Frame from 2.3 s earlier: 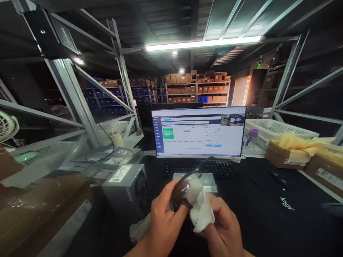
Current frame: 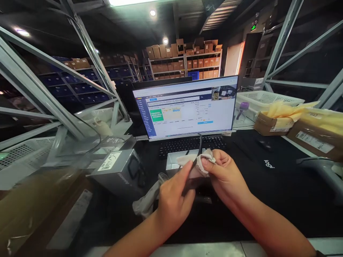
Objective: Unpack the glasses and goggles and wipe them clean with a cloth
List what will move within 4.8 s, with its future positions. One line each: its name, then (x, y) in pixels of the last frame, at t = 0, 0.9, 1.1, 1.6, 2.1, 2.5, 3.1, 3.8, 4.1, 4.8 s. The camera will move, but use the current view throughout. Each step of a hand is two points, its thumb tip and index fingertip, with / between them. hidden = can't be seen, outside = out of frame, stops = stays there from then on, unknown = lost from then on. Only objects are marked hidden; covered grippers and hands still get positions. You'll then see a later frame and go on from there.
black-framed clear glasses: (194, 171) (187, 173) (188, 174) (188, 180) (182, 188) (187, 187) (185, 191) (183, 198) (186, 183) (186, 189)
white cleaning cloth: (203, 164) (254, 138) (248, 140) (224, 154) (204, 186) (192, 197) (202, 204) (204, 212) (224, 191) (216, 186)
left hand: (188, 184)/(191, 162) (174, 177)/(183, 157) (174, 179)/(184, 159) (173, 184)/(189, 163) (175, 184)/(183, 173) (185, 190)/(188, 187) (174, 189)/(181, 186) (174, 191)/(185, 186) (168, 183)/(172, 171) (169, 181)/(174, 172)
right hand: (202, 160)/(221, 169) (253, 141)/(279, 149) (249, 143)/(273, 152) (228, 158)/(248, 163) (206, 191)/(225, 183) (187, 194)/(205, 199) (198, 205)/(226, 204) (205, 222)/(231, 209) (225, 196)/(248, 182) (221, 197)/(234, 178)

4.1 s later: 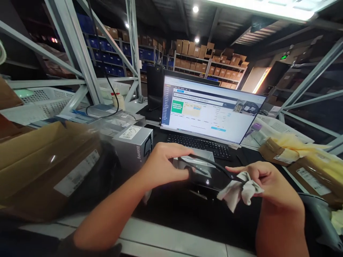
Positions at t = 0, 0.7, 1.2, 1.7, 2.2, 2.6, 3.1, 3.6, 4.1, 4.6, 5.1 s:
black-framed clear glasses: (206, 173) (205, 178) (199, 177) (224, 154) (213, 165) (222, 176) (216, 163) (224, 167) (208, 159) (213, 165) (207, 166)
white cleaning cloth: (239, 191) (235, 185) (218, 185) (237, 162) (216, 184) (242, 167) (219, 175) (240, 163) (211, 169) (232, 156) (236, 164)
left hand: (191, 167)/(198, 158) (190, 167)/(197, 161) (192, 173)/(202, 167) (194, 168)/(201, 149) (204, 175)/(208, 170) (209, 186)/(219, 187) (205, 176)/(211, 171) (205, 179)/(215, 181) (197, 171)/(201, 172) (207, 176)/(208, 176) (203, 171)/(206, 170)
right hand: (244, 194)/(262, 191) (239, 194)/(249, 184) (217, 191)/(234, 189) (230, 163)/(246, 171) (201, 184)/(229, 187) (238, 165)/(249, 161) (208, 174)/(235, 186) (243, 162)/(252, 168) (200, 176)/(222, 193) (235, 148)/(229, 150) (234, 162)/(242, 162)

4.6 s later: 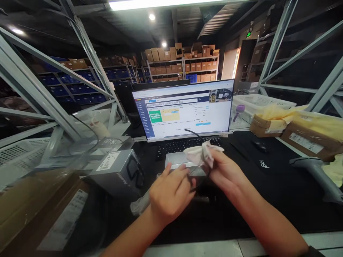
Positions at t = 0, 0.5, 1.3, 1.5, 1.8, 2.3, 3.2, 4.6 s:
black-framed clear glasses: (192, 168) (189, 170) (172, 151) (179, 159) (182, 163) (182, 168) (183, 160) (188, 171)
white cleaning cloth: (203, 155) (226, 154) (229, 157) (229, 157) (229, 157) (229, 157) hidden hidden
left hand: (191, 181)/(191, 181) (187, 177)/(188, 176) (161, 163)/(167, 150) (178, 179)/(177, 167) (162, 166)/(158, 164) (167, 163)/(166, 161) (156, 165)/(153, 171) (166, 192)/(160, 200)
right hand: (205, 145)/(205, 147) (225, 152)/(231, 150) (190, 165)/(184, 163) (203, 152)/(197, 151) (208, 157)/(201, 157) (207, 166)/(201, 167) (209, 156)/(202, 158) (196, 155)/(194, 159)

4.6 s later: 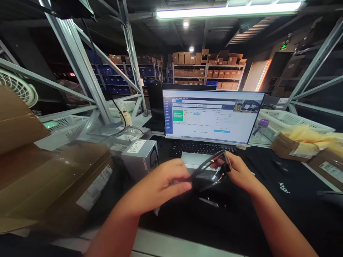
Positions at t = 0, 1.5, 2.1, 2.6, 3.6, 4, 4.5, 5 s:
black-framed clear glasses: (210, 171) (205, 155) (209, 169) (194, 184) (206, 194) (209, 191) (213, 192) (209, 192)
white cleaning cloth: hidden (223, 156) (217, 166) (201, 194) (215, 210) (228, 198) (237, 194) (233, 165)
left hand: (192, 183)/(185, 189) (199, 169)/(199, 180) (209, 188)/(210, 187) (186, 182)/(199, 175) (209, 200)/(202, 196) (208, 197)/(203, 192) (202, 197)/(201, 189) (201, 196)/(197, 187)
right hand: (217, 159)/(213, 162) (226, 154)/(221, 154) (219, 166)/(231, 168) (202, 194)/(215, 188) (211, 205)/(234, 195) (223, 200)/(245, 189) (236, 194)/(257, 182) (242, 162)/(244, 168)

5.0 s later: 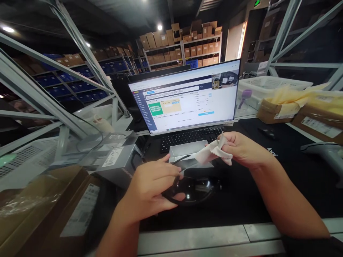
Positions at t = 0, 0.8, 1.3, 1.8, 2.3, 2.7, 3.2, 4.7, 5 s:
black-framed clear glasses: (193, 188) (190, 187) (192, 186) (191, 180) (185, 179) (186, 179) (178, 173) (188, 168) (190, 172)
white cleaning cloth: (213, 152) (196, 188) (201, 196) (206, 182) (234, 150) (235, 151) (235, 151) (204, 141) (226, 148)
left hand: (185, 194)/(179, 187) (192, 195)/(187, 187) (197, 200)/(190, 189) (189, 188)/(183, 184) (176, 182)/(172, 181) (176, 183)/(173, 180) (170, 176)/(164, 179) (178, 175)/(174, 180) (179, 176)/(177, 180)
right hand: (220, 148)/(226, 152) (194, 196)/(218, 179) (200, 206)/(221, 186) (203, 194)/(224, 172) (232, 149)/(241, 144) (233, 143)/(235, 141) (232, 143)/(233, 142) (219, 138)/(211, 130) (232, 130)/(233, 133)

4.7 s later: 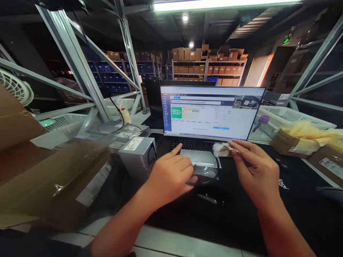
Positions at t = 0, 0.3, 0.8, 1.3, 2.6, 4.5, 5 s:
black-framed clear glasses: (204, 170) (205, 174) (203, 168) (203, 180) (206, 173) (243, 129) (241, 128)
white cleaning cloth: (222, 149) (239, 164) (213, 168) (206, 189) (240, 148) (231, 156) (231, 156)
translucent plastic sleeve: (157, 202) (157, 202) (157, 202) (157, 202) hidden (208, 178) (195, 173)
left hand: (194, 173)/(189, 177) (194, 174)/(191, 178) (197, 176)/(192, 179) (204, 180)/(200, 186) (199, 178)/(195, 174) (199, 179)/(203, 182) (188, 177)/(195, 168)
right hand: (238, 150)/(231, 142) (249, 147)/(248, 151) (225, 167)/(223, 172) (210, 190)/(216, 192) (241, 149)/(247, 152) (264, 139)/(264, 137) (262, 140)/(264, 139)

